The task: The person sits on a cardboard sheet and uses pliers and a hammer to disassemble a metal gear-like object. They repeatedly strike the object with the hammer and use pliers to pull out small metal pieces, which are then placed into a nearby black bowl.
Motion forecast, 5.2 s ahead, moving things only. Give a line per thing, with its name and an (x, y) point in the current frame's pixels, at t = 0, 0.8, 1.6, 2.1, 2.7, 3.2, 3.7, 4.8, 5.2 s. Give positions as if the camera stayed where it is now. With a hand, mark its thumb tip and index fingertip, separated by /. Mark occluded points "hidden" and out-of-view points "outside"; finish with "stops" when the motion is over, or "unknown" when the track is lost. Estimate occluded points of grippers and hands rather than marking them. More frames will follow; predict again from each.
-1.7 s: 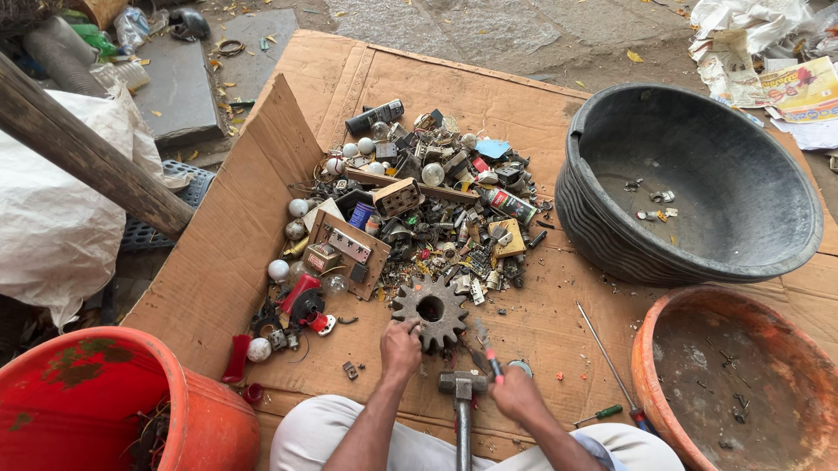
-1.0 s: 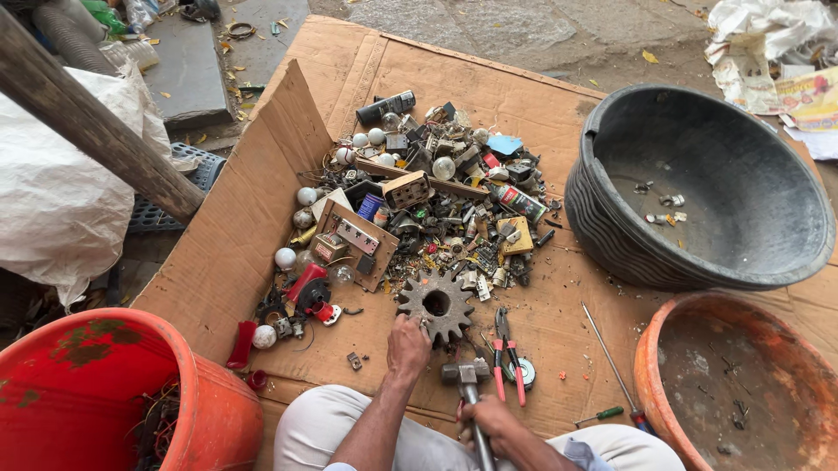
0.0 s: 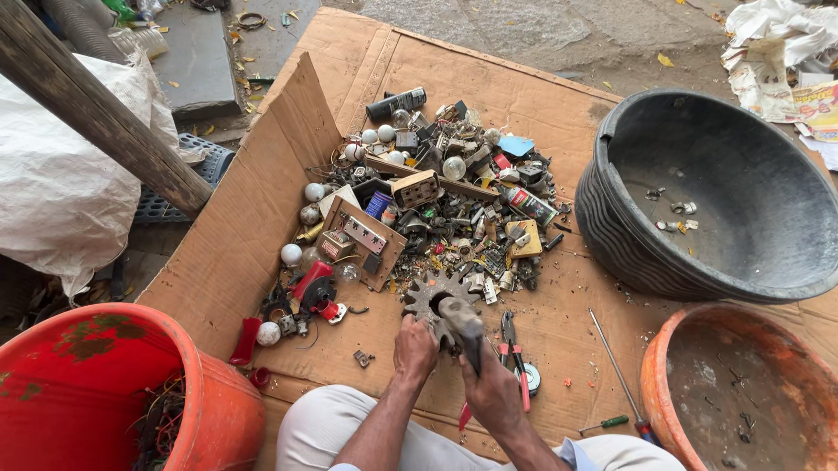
steel hammer: (467, 334) (459, 324) (525, 352) (491, 321) (463, 333) (467, 332) (457, 330) (471, 329) (459, 326)
left hand: (426, 329)/(426, 330) (429, 334)/(429, 329) (429, 330)/(427, 329) (426, 328)/(426, 327) (426, 331)/(423, 304) (431, 324)/(422, 307) (432, 323)/(429, 320) (423, 325)/(423, 323) (421, 329)/(421, 326)
right hand: (463, 361)/(481, 334) (459, 352)/(472, 326) (492, 351)/(492, 327) (480, 349)/(497, 326) (462, 361)/(476, 338) (464, 361)/(478, 338) (460, 359)/(475, 334) (466, 357)/(483, 330) (457, 354)/(470, 327)

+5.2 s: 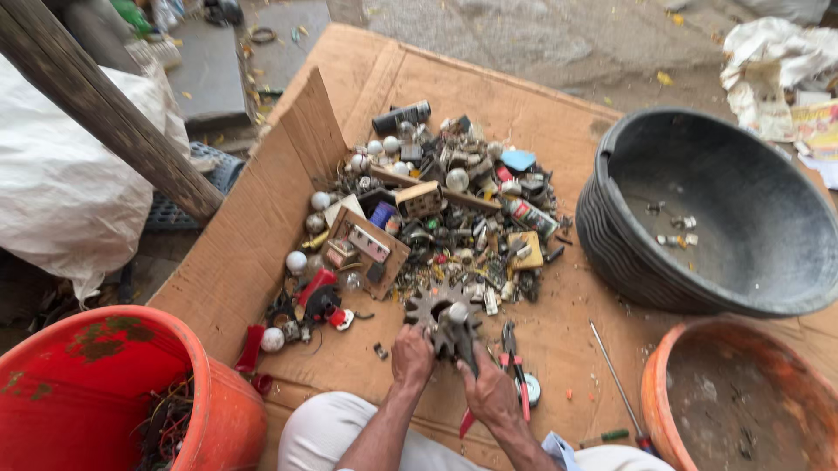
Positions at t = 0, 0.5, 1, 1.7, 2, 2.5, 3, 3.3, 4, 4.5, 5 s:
steel hammer: (462, 334) (464, 344) (461, 342) (463, 338) (531, 341) (521, 324) (494, 325) (451, 342) (450, 428) stops
red-handled pliers: (512, 362) (512, 362) (512, 362) (512, 362) (512, 362) (512, 362) (512, 362) (512, 362) (512, 362) (523, 361) (506, 387)
left hand: (424, 336)/(423, 334) (423, 336)/(423, 333) (424, 342)/(424, 340) (426, 339)/(426, 333) (425, 334)/(424, 331) (427, 333)/(424, 328) (426, 334)/(424, 328) (422, 337)/(424, 331) (440, 333)/(441, 328) (407, 329)/(407, 326) (433, 336)/(433, 333)
right hand: (459, 361)/(472, 335) (462, 378)/(474, 353) (461, 365)/(472, 344) (464, 360)/(475, 338) (489, 360)/(492, 350) (493, 351)/(512, 335) (480, 356)/(495, 328) (459, 374)/(471, 347) (461, 415)/(471, 425) (523, 374)/(527, 380) (508, 429)/(501, 409)

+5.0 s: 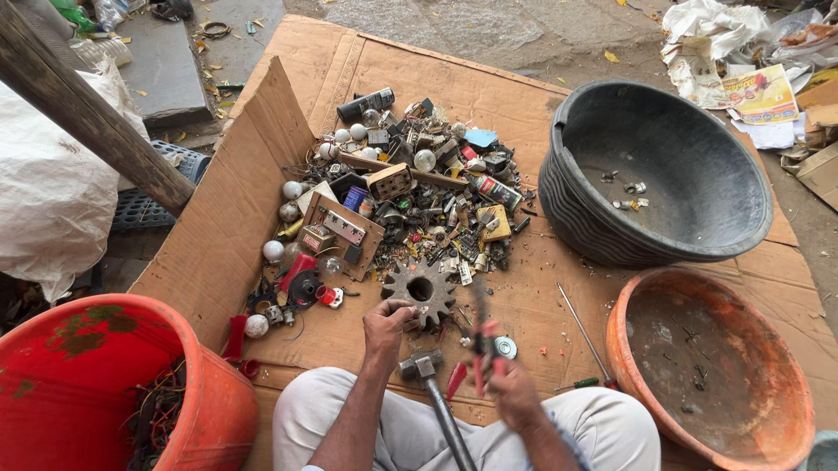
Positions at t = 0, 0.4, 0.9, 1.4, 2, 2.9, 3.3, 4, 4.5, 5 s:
steel hammer: (435, 395) (435, 395) (435, 395) (435, 395) (435, 395) (431, 388) (431, 387) (440, 383) (445, 288) (481, 280)
red-handled pliers: (482, 345) (450, 359) (458, 361) stops
flat rusty chisel: (463, 330) (463, 330) (461, 321) (476, 313) (403, 268) (416, 280) (419, 283) stops
left hand: (411, 307)/(411, 305) (399, 305)/(397, 300) (406, 303)/(402, 299) (401, 296)/(400, 295) (414, 288)/(422, 278) (415, 299)/(414, 283) (418, 303)/(418, 289) (420, 300)/(423, 282) (417, 304)/(423, 283) (422, 306)/(426, 288)
right hand: (486, 385)/(479, 368) (461, 393)/(455, 394) (465, 329)/(469, 329) (479, 330)/(477, 328) (461, 328)/(464, 318) (429, 401)/(443, 382) (429, 400)/(441, 381) (434, 392)/(438, 395) (462, 326)/(469, 285) (476, 321)/(488, 288)

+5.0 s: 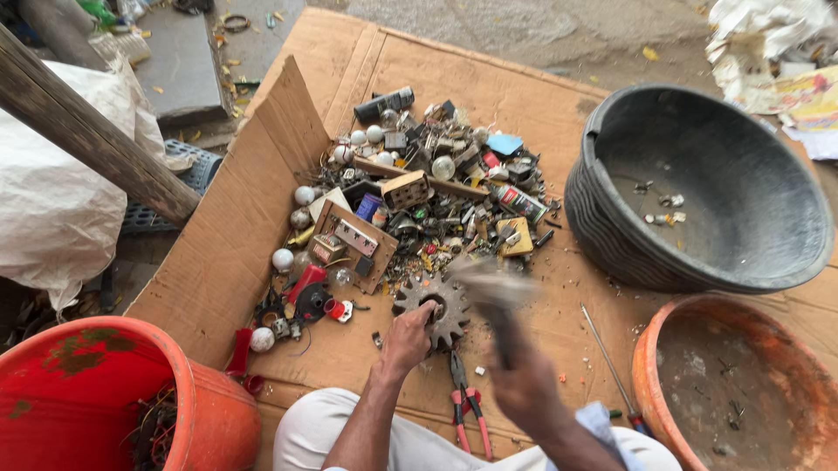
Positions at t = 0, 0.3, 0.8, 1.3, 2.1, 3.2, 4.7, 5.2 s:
steel hammer: (496, 304) (482, 306) (478, 328) (444, 401) (450, 416) stops
red-handled pliers: (465, 399) (465, 399) (465, 399) (465, 399) (465, 399) (465, 399) (466, 370) (461, 365)
small metal scrap component: hidden hidden hidden hidden (435, 322) (464, 357) (433, 312) (435, 314)
flat rusty chisel: (432, 311) (432, 313) (430, 307) (388, 297) hidden (451, 343) (410, 310) (410, 308)
left hand: (432, 322)/(437, 303) (424, 320)/(434, 308) (426, 318)/(433, 302) (403, 297)/(402, 297) (443, 331)/(447, 327) (469, 355)/(470, 351) (431, 305)/(429, 304) (433, 306)/(428, 304)
right hand: (489, 349)/(504, 313) (492, 366)/(507, 321) (483, 373)/(495, 334) (450, 430)/(453, 426) (475, 362)/(469, 357) (479, 355)/(471, 362) (462, 401)/(454, 376) (458, 396)/(454, 384)

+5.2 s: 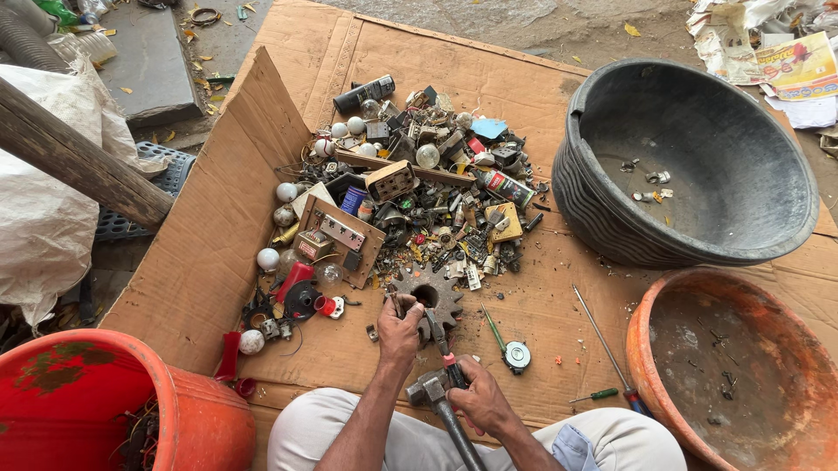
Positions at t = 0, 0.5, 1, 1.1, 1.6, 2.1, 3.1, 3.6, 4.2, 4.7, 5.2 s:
red-handled pliers: (450, 362) (449, 364) (452, 361) (457, 361) (456, 361) (454, 357) (494, 361) (610, 368) (476, 370) stops
small metal scrap component: (424, 311) (423, 312) (423, 307) (429, 307) (429, 307) (426, 309) (430, 307) (441, 316) (446, 320) (446, 319) (433, 317)
flat rusty chisel: (398, 307) (409, 327) (412, 332) (414, 335) (415, 335) (409, 320) (423, 337) (423, 334) (427, 338) (429, 341) (402, 322)
left hand: (421, 303)/(416, 301) (420, 303)/(421, 304) (416, 302)/(423, 308) (422, 304)/(424, 308) (424, 308)/(429, 307) (427, 308)/(428, 306) (426, 307)/(429, 299) (441, 316)/(442, 307) (442, 320)/(438, 313) (441, 319)/(442, 316) (444, 315)/(450, 328)
right hand: (451, 392)/(447, 381) (447, 389)/(447, 375) (458, 396)/(444, 377) (459, 394)/(447, 381) (458, 393)/(448, 377) (457, 390)/(457, 377) (485, 385)/(481, 371) (613, 367)/(611, 349) (479, 405)/(471, 388) (478, 407)/(474, 401) (479, 398)/(474, 384)

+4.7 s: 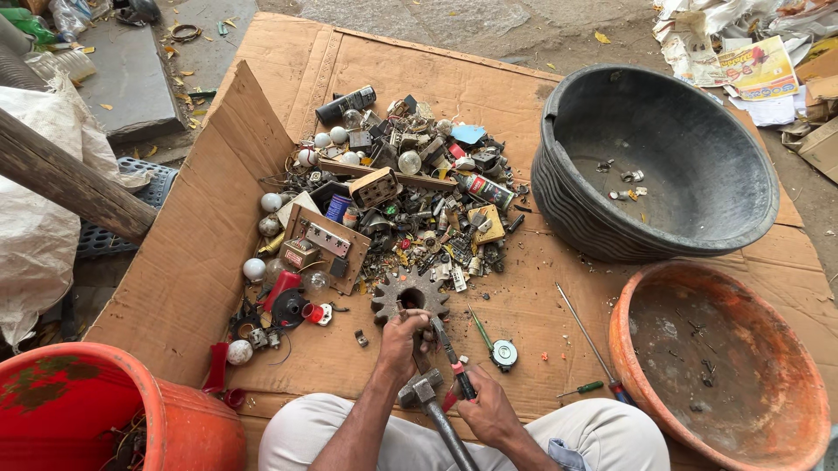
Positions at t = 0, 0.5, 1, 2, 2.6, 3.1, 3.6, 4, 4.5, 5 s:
red-handled pliers: (457, 368) (457, 367) (443, 356) (441, 360) (435, 360) (444, 364) (436, 361) stops
small metal scrap component: (431, 319) (418, 318) (378, 300) (415, 307) stops
flat rusty chisel: (414, 341) (387, 325) (362, 309) (400, 344) (392, 322) (398, 319) (405, 351) stops
left hand: (425, 319)/(426, 316) (428, 315)/(435, 328) (373, 298)/(384, 307) (411, 309)/(417, 310) (411, 313)/(415, 312) (414, 312)/(415, 307) (405, 304)/(415, 311) (408, 304)/(416, 310) (412, 308)/(412, 315) (411, 309)/(417, 310)
right hand: (464, 404)/(460, 399) (465, 396)/(460, 383) (452, 381)/(449, 355) (441, 389)/(434, 377) (440, 396)/(433, 386) (453, 400)/(437, 385) (442, 394)/(443, 390) (441, 395)/(443, 391) (445, 399)/(444, 391) (443, 386)/(444, 389)

